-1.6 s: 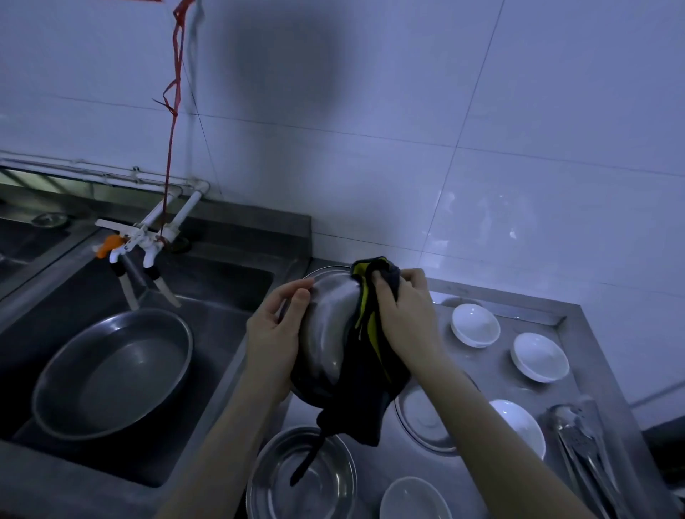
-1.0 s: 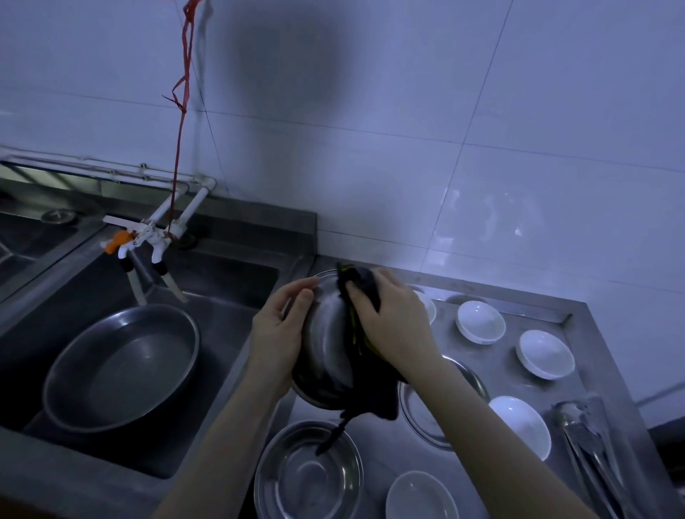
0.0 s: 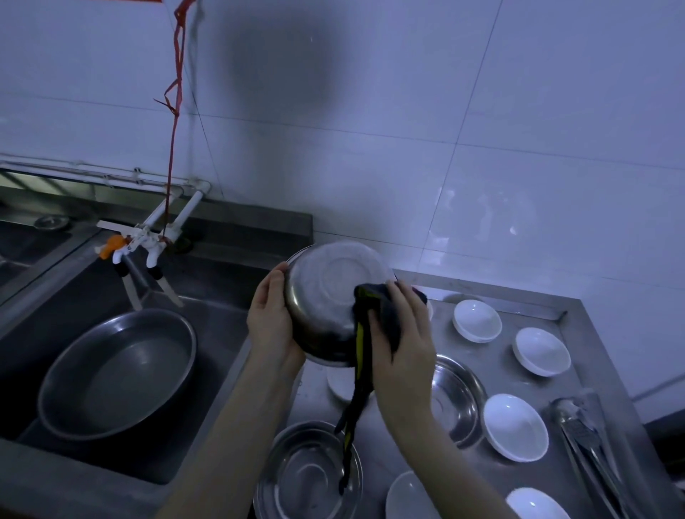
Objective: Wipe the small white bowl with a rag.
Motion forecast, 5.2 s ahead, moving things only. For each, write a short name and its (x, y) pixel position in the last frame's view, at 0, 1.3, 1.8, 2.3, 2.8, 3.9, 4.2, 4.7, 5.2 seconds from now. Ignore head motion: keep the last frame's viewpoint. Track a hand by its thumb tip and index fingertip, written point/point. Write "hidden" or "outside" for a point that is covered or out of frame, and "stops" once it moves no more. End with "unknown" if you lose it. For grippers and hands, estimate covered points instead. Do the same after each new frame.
small stainless steel bowl: (338, 303) (344, 318) (347, 331) (338, 344) (342, 343) (343, 308) (340, 317) stops
dark and yellow rag: (375, 326) (401, 328) (361, 310) (349, 315) (376, 338) (439, 340) (434, 348) (448, 348) (465, 343)
left hand: (282, 273)/(289, 266) (296, 283)/(303, 277) (306, 286)/(316, 282) (297, 294)/(311, 290) (304, 298)/(312, 293) (341, 329)/(357, 330) (342, 353)/(357, 352) (404, 319)/(395, 301) (402, 324)/(391, 301)
right hand: (375, 310)/(388, 282) (398, 306)/(393, 280) (360, 306)/(350, 267) (339, 324)/(326, 285) (377, 326)/(373, 286) (444, 332)/(434, 303) (438, 344)/(429, 315) (452, 344)/(453, 324) (468, 337)/(470, 319)

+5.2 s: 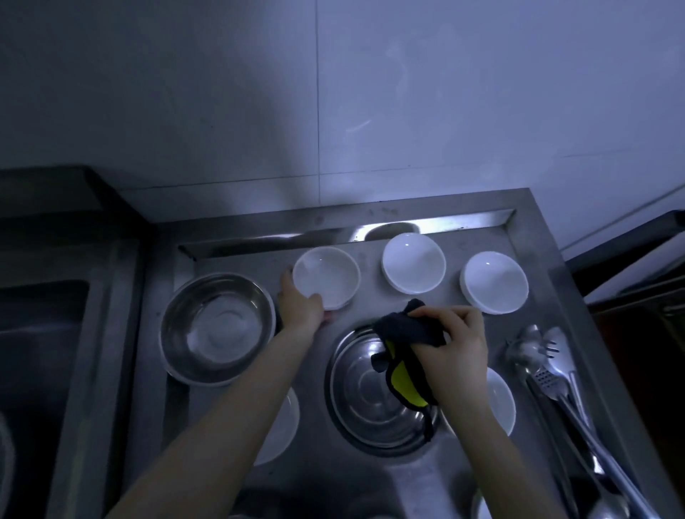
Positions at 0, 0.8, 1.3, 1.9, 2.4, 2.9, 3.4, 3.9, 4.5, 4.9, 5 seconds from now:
dark and yellow rag: (407, 353) (283, 507) (316, 508) (538, 459) (517, 463) (478, 457) (454, 459) (447, 400) (422, 390) (407, 384) (407, 389)
small white bowl: (326, 278) (275, 416) (289, 452) (482, 432) (448, 437) (406, 424) (384, 419) (437, 424) (407, 409) (398, 369) (387, 369)
left hand: (315, 300)/(293, 266) (214, 428)/(224, 384) (216, 481)/(230, 437) (481, 463)/(468, 403) (422, 469)/(419, 413) (363, 450)/(370, 401) (337, 446)/(343, 404) (403, 428)/(405, 375) (374, 384)/(401, 357) (375, 390)/(359, 357) (357, 381)/(355, 345)
right hand: (410, 334)/(410, 314) outside/(258, 504) outside/(311, 496) (545, 490)/(489, 454) (520, 508)/(456, 492) (482, 502)/(412, 491) (448, 492)/(390, 477) (434, 376)/(391, 331) (411, 360)/(382, 324) (417, 363)/(426, 323) (418, 351)/(415, 308)

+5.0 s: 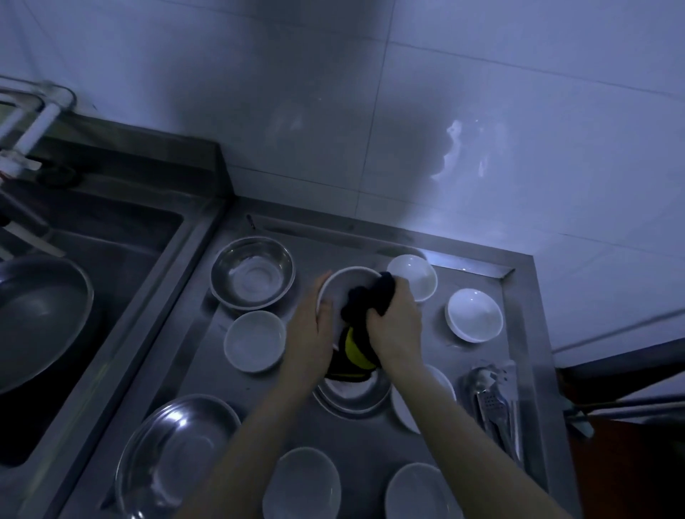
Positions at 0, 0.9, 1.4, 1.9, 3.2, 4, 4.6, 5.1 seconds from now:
dark and yellow rag: (361, 326) (363, 313) (361, 307) (360, 325) (364, 332) (362, 322) (367, 314) (359, 314)
small white bowl: (351, 306) (354, 285) (348, 303) (343, 326) (359, 306) (353, 325) (354, 312) (348, 318)
left hand: (327, 295)/(333, 273) (338, 287)/(321, 249) (326, 277)/(339, 258) (334, 289)/(337, 262) (339, 316)/(334, 274) (328, 312)/(355, 272) (325, 308)/(351, 257) (324, 313)/(345, 272)
right hand: (376, 302)/(384, 275) (378, 293)/(386, 274) (370, 281)/(369, 254) (361, 302)/(353, 275) (378, 313)/(387, 301) (367, 301)/(364, 278) (374, 292)/(368, 270) (361, 303)/(357, 276)

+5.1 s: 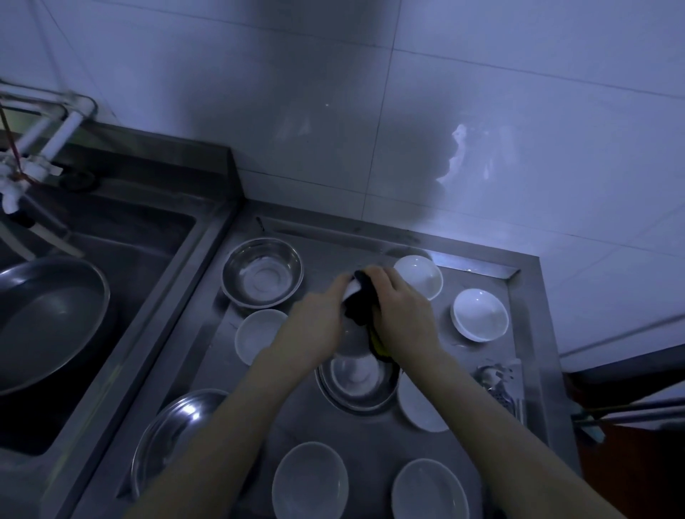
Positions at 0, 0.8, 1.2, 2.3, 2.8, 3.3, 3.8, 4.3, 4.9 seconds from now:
dark and yellow rag: (367, 310) (384, 311) (379, 343) (387, 348) (399, 331) (360, 324) (350, 331) (362, 327) (340, 334)
small white bowl: (356, 314) (360, 303) (353, 307) (342, 288) (345, 295) (330, 288) (329, 297) (330, 298) (321, 296)
left hand: (333, 309)/(353, 269) (345, 294)/(328, 274) (342, 282)/(335, 281) (343, 288)/(324, 246) (345, 311)/(328, 229) (323, 274)/(318, 241) (328, 285)/(328, 251) (285, 242)/(314, 234) (282, 255)/(330, 248)
right hand: (369, 300)/(364, 273) (400, 292)/(399, 265) (379, 337)/(375, 292) (394, 312)/(391, 266) (395, 294)/(382, 258) (360, 320)/(346, 271) (346, 327)/(332, 281) (348, 286)/(323, 248) (327, 282)/(311, 255)

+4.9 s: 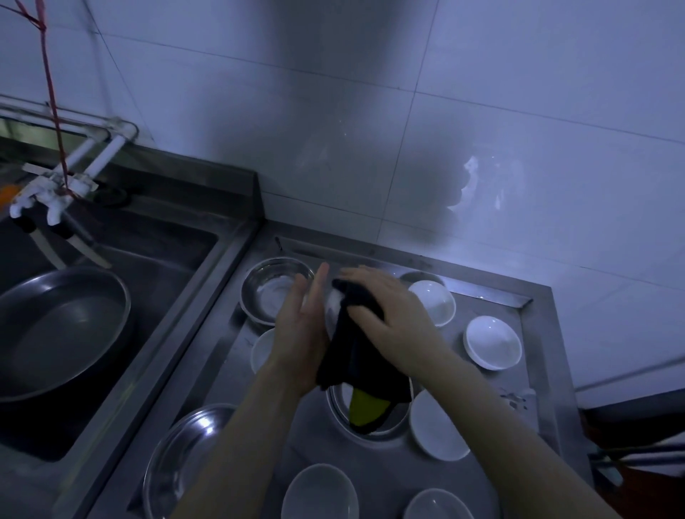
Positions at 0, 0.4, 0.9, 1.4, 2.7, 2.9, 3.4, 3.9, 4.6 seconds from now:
dark and yellow rag: (363, 353) (367, 320) (375, 325) (383, 365) (392, 348) (384, 350) (394, 351) (426, 349) (457, 346)
small white bowl: (345, 316) (344, 309) (349, 307) (362, 296) (377, 325) (368, 329) (349, 309) (342, 309) (342, 309)
left hand: (308, 275)/(354, 271) (300, 270)/(333, 262) (329, 277)/(348, 277) (331, 278)/(343, 269) (365, 335)/(358, 344) (346, 340)/(345, 348) (338, 328)/(342, 334) (380, 338)/(384, 346) (406, 315)/(395, 292)
right hand: (352, 303)/(337, 276) (358, 361)/(343, 329) (356, 344)/(339, 305) (396, 339)/(408, 292) (410, 318)/(407, 297) (399, 326)/(397, 306) (407, 339)/(402, 320) (443, 340)/(443, 321) (475, 334)/(479, 323)

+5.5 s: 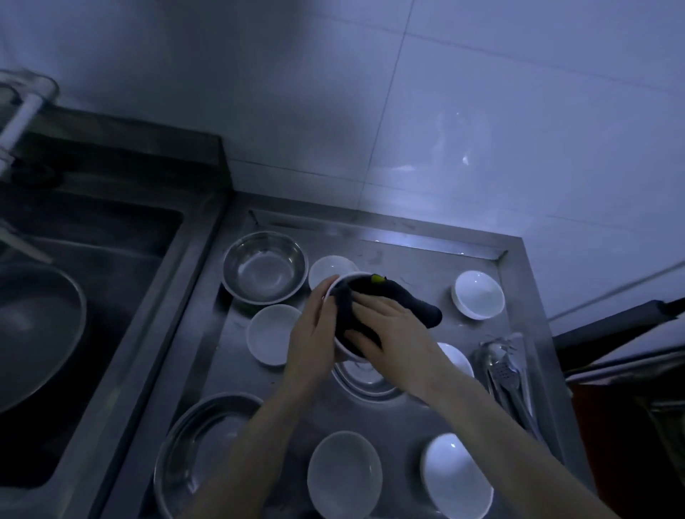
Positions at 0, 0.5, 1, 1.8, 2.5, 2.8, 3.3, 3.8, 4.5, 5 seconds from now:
dark and yellow rag: (377, 305) (394, 312) (488, 330) (493, 324) (495, 344) (508, 375) (486, 344) (479, 334) (478, 334) (469, 307)
small white bowl: (359, 316) (383, 317) (536, 358) (518, 354) (518, 369) (556, 404) (535, 374) (519, 349) (514, 349) (502, 318)
left hand: (332, 292)/(340, 273) (355, 289)/(366, 269) (493, 336)/(489, 301) (468, 327)/(470, 301) (470, 345)/(467, 317) (494, 352)/(514, 334) (485, 334)/(490, 308) (461, 328)/(465, 297) (475, 348)/(465, 299) (453, 293)/(455, 272)
right hand: (348, 327)/(337, 308) (390, 338)/(361, 324) (474, 345)/(467, 316) (490, 351)/(456, 342) (493, 377)/(515, 284) (500, 346)/(476, 310) (505, 345)/(505, 306) (485, 347)/(499, 324) (490, 338)/(495, 309) (479, 319)/(486, 288)

